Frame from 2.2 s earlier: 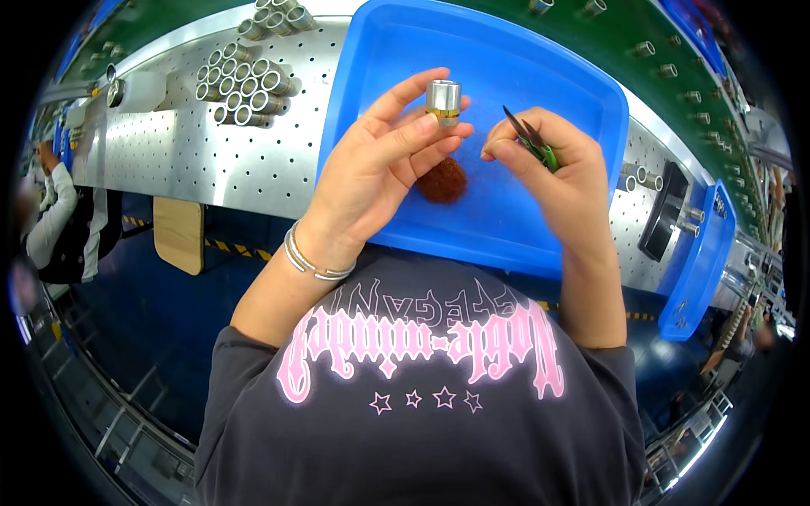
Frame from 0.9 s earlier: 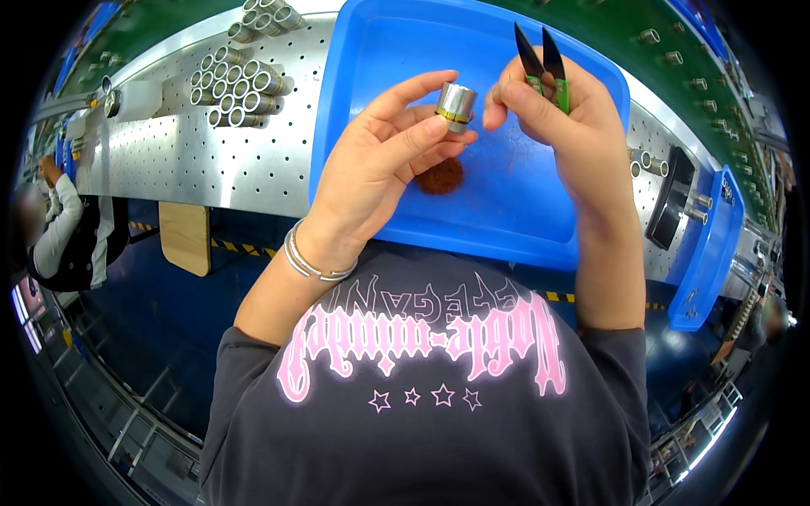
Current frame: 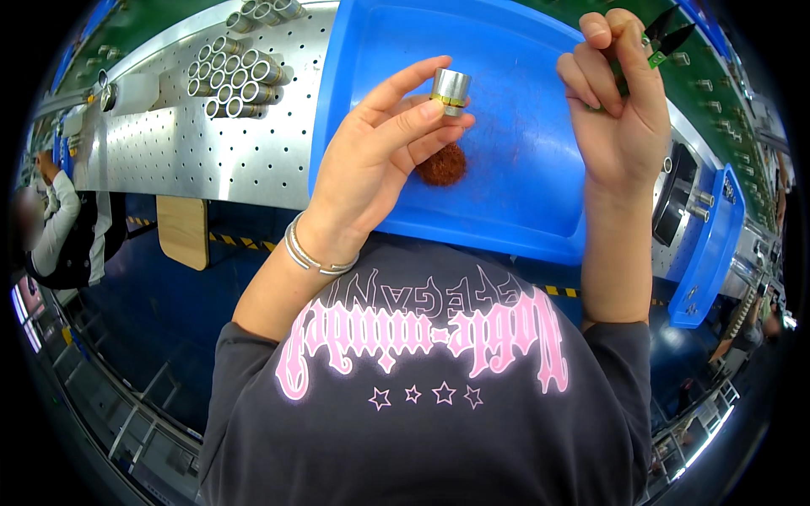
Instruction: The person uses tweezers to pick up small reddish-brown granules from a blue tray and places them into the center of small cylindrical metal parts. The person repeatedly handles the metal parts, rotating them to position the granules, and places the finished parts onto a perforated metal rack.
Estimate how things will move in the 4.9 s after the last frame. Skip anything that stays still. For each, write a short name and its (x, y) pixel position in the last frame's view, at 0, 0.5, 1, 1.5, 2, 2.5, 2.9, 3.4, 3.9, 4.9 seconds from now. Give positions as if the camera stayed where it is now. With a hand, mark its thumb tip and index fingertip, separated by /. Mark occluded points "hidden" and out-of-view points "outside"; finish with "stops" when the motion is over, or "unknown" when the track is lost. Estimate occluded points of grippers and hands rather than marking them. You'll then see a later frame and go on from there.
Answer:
green-handled snips: (658, 48) (650, 39) (649, 22) (645, 19) (559, 67) (504, 103) (507, 106) (493, 101) (522, 90) (544, 92)
metal cylinder with yellow band: (449, 91) (445, 95) (462, 111) (462, 107) (432, 78) (431, 79) (435, 82) (437, 83) (444, 87) (453, 99)
left hand: (434, 103)/(440, 62) (433, 107)/(439, 66) (457, 130)/(462, 82) (455, 125)/(463, 78) (423, 91)/(421, 53) (434, 97)/(424, 53) (437, 99)/(427, 53) (433, 93)/(436, 55) (426, 90)/(440, 59) (446, 112)/(461, 72)
right hand: (631, 35)/(611, 31) (625, 34)/(596, 30) (616, 10)/(587, 11) outside/(592, 0) (510, 61)/(500, 42) (481, 104)/(482, 91) (483, 103)/(484, 94) (459, 111)/(469, 96) (489, 91)/(491, 79) (501, 90)/(510, 78)

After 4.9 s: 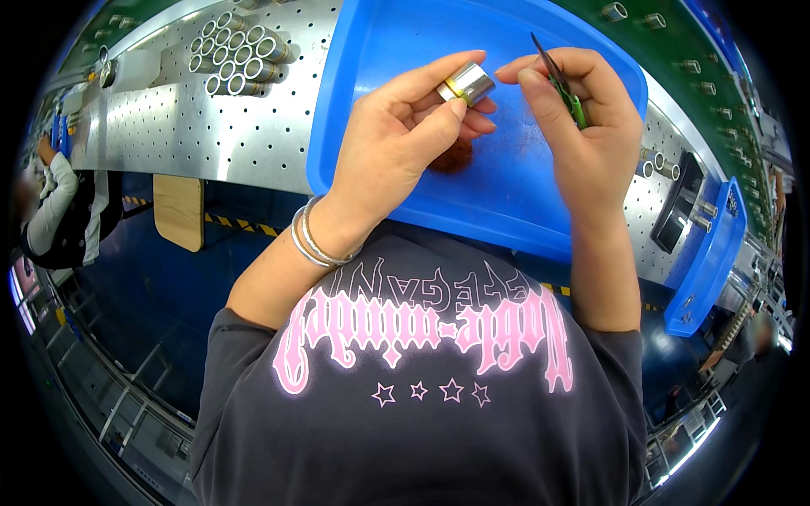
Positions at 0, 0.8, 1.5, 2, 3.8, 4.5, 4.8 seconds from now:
green-handled snips: (562, 86) (525, 98) (553, 52) outside (565, 110) (581, 93) (574, 78)
metal cylinder with yellow band: (467, 86) (454, 61) (509, 39) outside stops
metal cylinder with yellow band: hidden hidden (683, 16) hidden (452, 73) (484, 99) (485, 99)
left hand: (459, 99)/(475, 59) (462, 86)/(452, 33) (479, 114)/(470, 54) (428, 93)/(446, 101) (446, 88)/(455, 45) (469, 111)/(477, 48) (470, 113)/(475, 56)
right hand: (518, 80)/(528, 69) (500, 100)/(504, 82) (522, 46)/(513, 40) outside (512, 112)/(519, 114) (529, 108)/(530, 81) (529, 92)/(530, 84)

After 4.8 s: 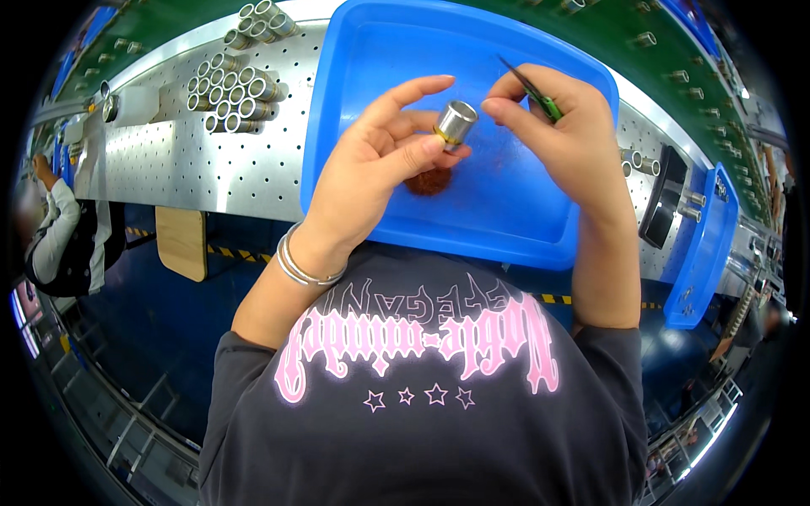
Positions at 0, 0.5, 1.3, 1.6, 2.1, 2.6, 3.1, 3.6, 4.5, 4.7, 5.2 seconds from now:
green-handled snips: (534, 94) (546, 50) (646, 96) (654, 88) (499, 98) (490, 118) (492, 118) (510, 107) (528, 105) (540, 109) (542, 110)
metal cylinder with yellow band: (454, 124) (465, 136) (441, 109) (444, 119) (422, 94) (426, 96) (425, 100) (436, 104) (432, 106) (437, 111) (425, 101)
left hand: (440, 139)/(444, 85) (455, 150)/(451, 92) (429, 122)/(435, 80) (438, 134)/(442, 89) (415, 108)/(415, 73) (422, 114)/(417, 73) (417, 113)/(418, 72) (414, 111)/(427, 77) (436, 127)/(436, 81) (436, 127)/(444, 87) (421, 114)/(433, 77)
right hand: (492, 113)/(494, 105) (503, 53)/(489, 64) (615, 84)/(589, 75) (619, 77)/(585, 66) (476, 104)/(476, 79) (468, 119)/(470, 106) (460, 123)/(467, 107) (468, 111)/(473, 97) (489, 93)/(493, 95) (494, 95)/(499, 97) (492, 102)/(503, 71)

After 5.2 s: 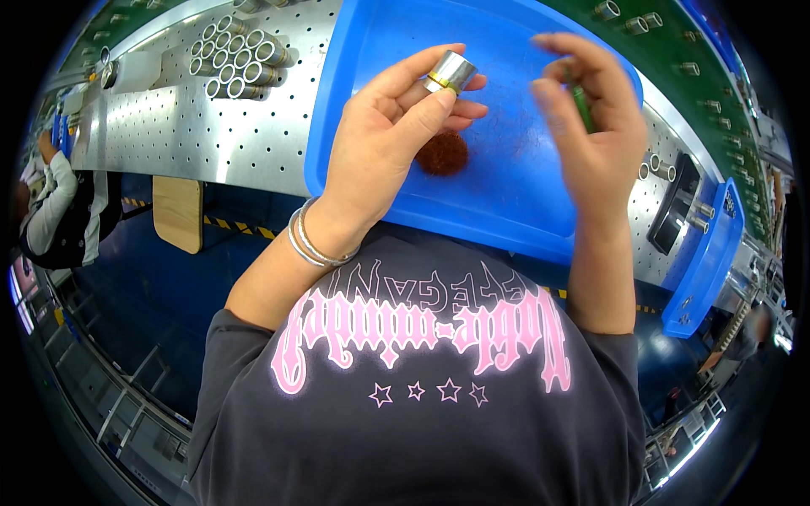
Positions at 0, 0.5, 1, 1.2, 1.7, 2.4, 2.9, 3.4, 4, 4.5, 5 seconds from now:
green-handled snips: (577, 99) (548, 99) (516, 99) (517, 103) (519, 103) (535, 100) (520, 107) (524, 108) (592, 21) (581, 30) (568, 41)
metal cylinder with yellow band: (449, 76) (466, 94) (443, 67) (446, 70) (445, 69) (453, 77) (445, 69) (497, 31) (545, 3) outside outside
metal cylinder with yellow band: (606, 10) (606, 10) (606, 10) (606, 10) (606, 10) (606, 10) (606, 10) (606, 10) (606, 10) (638, 31) (538, 38)
left hand: (446, 88)/(460, 51) (461, 104)/(472, 68) (450, 87)/(446, 42) (455, 91)/(447, 43) (455, 93)/(447, 40) (460, 98)/(458, 49) (455, 94)/(437, 48) unknown
right hand: (525, 83)/(539, 53) (512, 88)/(523, 73) (493, 103)/(498, 83) (491, 103)/(494, 88) (495, 104)/(498, 89) (494, 99)/(499, 86) (496, 111)/(505, 91) (496, 105)/(500, 95) (560, 11)/(552, 11) (631, 14)/(641, 19) (542, 51)/(527, 49)

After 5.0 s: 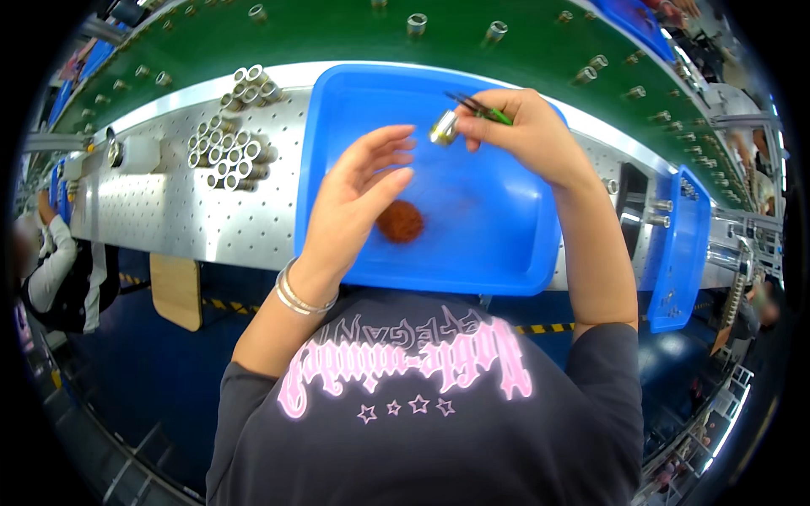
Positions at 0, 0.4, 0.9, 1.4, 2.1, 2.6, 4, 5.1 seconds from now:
green-handled snips: (483, 110) (524, 142) (437, 190) (450, 187) (479, 176) (486, 162) (491, 108) (475, 127)
metal cylinder with yellow band: (444, 128) (402, 166) (402, 170) (391, 169) (382, 157) (403, 172) (414, 184) (385, 163)
left hand: (406, 169)/(406, 131) (389, 179)/(393, 140) (404, 192)/(397, 146) (390, 186)/(390, 147) (371, 168)/(380, 133) (401, 191)/(388, 134) (404, 201)/(409, 155) (377, 175)/(381, 143)
right hand: (463, 126)/(454, 126) (479, 139)/(468, 128) (426, 192)/(418, 172) (428, 187)/(438, 177) (448, 177)/(460, 173) (445, 172)/(452, 151) (463, 107)/(448, 121) (476, 116)/(454, 93)

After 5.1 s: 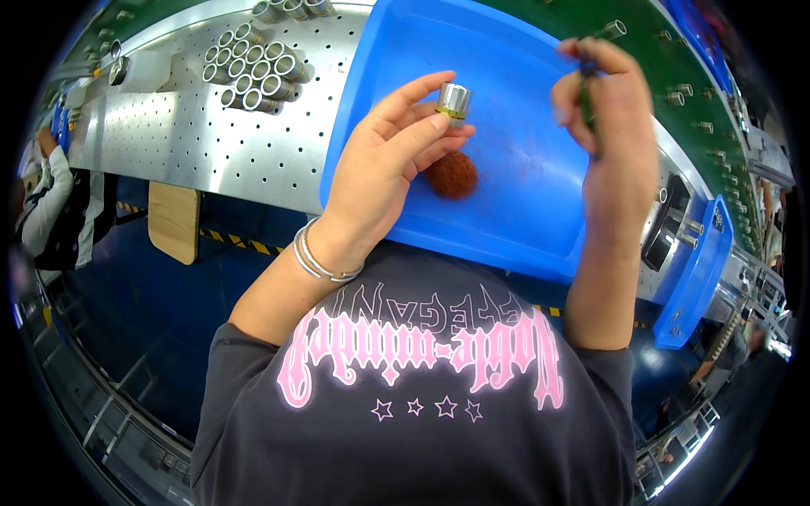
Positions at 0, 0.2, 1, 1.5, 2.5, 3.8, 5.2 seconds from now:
green-handled snips: (587, 91) (520, 130) (514, 135) (511, 131) (539, 133) (522, 137) outside
metal cylinder with yellow band: (453, 102) (447, 94) (454, 100) (457, 102) (456, 108) (451, 99) outside
left hand: (444, 114)/(449, 79) (438, 107)/(440, 72) (454, 125)/(445, 78) (452, 119)/(453, 77) (466, 136)/(468, 89) (465, 129)/(459, 74) (438, 122)/(453, 100)
right hand: (597, 80)/(566, 46) (491, 134)/(500, 103) (493, 136)/(499, 120) (481, 138)/(488, 120) (501, 125)/(509, 110) (498, 135)/(496, 118) outside

